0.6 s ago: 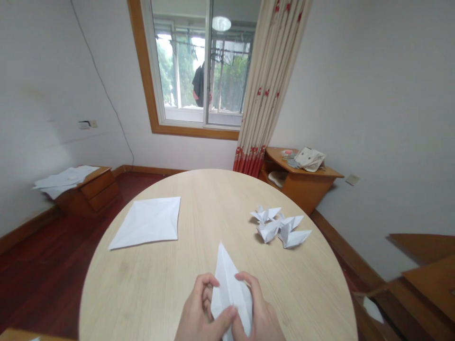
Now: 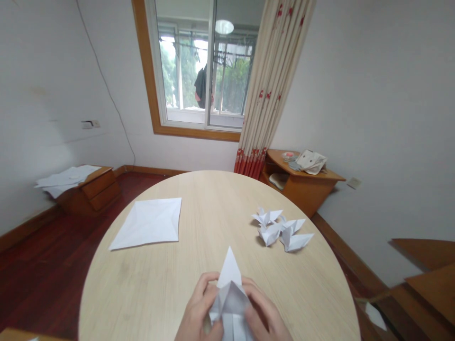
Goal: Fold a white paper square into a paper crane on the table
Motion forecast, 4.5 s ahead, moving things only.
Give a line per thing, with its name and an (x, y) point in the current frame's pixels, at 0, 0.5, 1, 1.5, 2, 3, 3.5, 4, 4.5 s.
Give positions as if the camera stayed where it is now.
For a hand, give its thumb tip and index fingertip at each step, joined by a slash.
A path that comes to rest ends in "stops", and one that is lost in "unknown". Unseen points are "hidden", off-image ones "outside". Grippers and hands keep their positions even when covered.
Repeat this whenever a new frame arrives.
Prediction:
white paper crane: (231, 298) (233, 304) (232, 290) (217, 274) (211, 248) (201, 249) (164, 247) (173, 255) (153, 224)
left hand: (219, 315)/(232, 299) (216, 304)/(228, 299) (214, 295)/(223, 284) (201, 269)/(200, 242) (171, 262)/(185, 246) (168, 250)/(169, 243) (143, 250)/(144, 255) (147, 254)/(146, 254) (129, 227)/(126, 217)
right hand: (245, 302)/(228, 298) (247, 319)/(230, 275) (249, 289)/(243, 264) (241, 254)/(232, 259) (235, 233)/(227, 238) unknown

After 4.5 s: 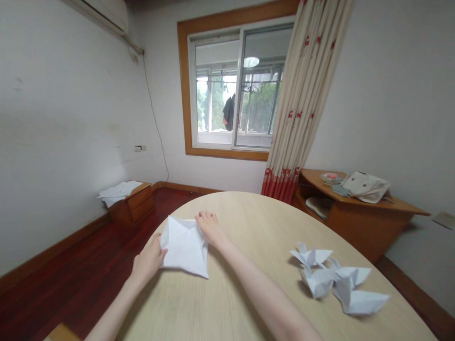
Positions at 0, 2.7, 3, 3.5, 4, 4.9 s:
white paper crane: (361, 301) outside outside outside outside outside
left hand: (163, 246)/(162, 235) outside outside/(268, 339) outside unknown
right hand: (195, 232)/(196, 224) outside/(275, 315) outside/(268, 322) outside outside outside

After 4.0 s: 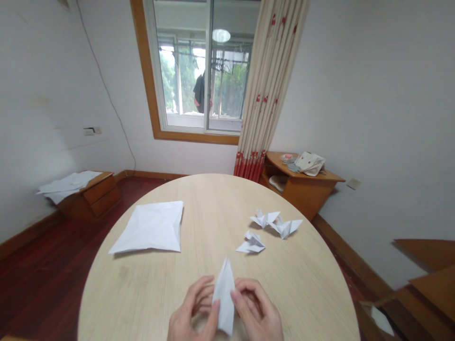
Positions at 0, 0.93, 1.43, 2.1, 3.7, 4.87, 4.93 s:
white paper crane: (225, 297) (232, 314) (226, 304) (224, 294) (223, 291) hidden hidden
right hand: (234, 289)/(235, 292) (239, 287)/(243, 299) (234, 288)/(235, 281) (229, 296)/(215, 293) (227, 293)/(222, 282) unknown

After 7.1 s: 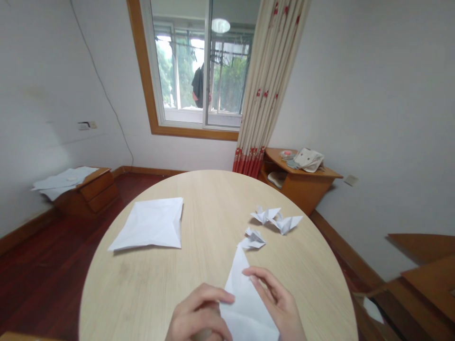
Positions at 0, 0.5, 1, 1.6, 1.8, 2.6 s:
white paper crane: (245, 303) (228, 300) (224, 287) (147, 219) (152, 222) (155, 222)
left hand: (219, 324)/outside (215, 281)/(218, 283) (207, 275)/(206, 279) (145, 215)/(148, 207) (143, 219)/(140, 200) (170, 245)/(181, 235)

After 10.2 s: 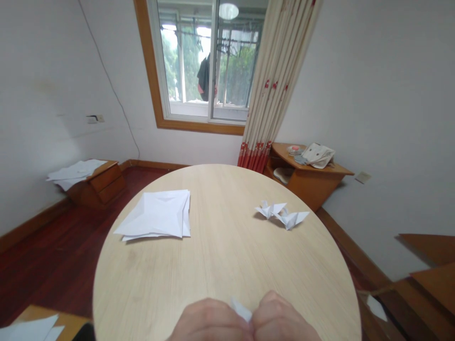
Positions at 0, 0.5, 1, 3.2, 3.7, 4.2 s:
white paper crane: hidden hidden (248, 294) (174, 233) (159, 218) (161, 215)

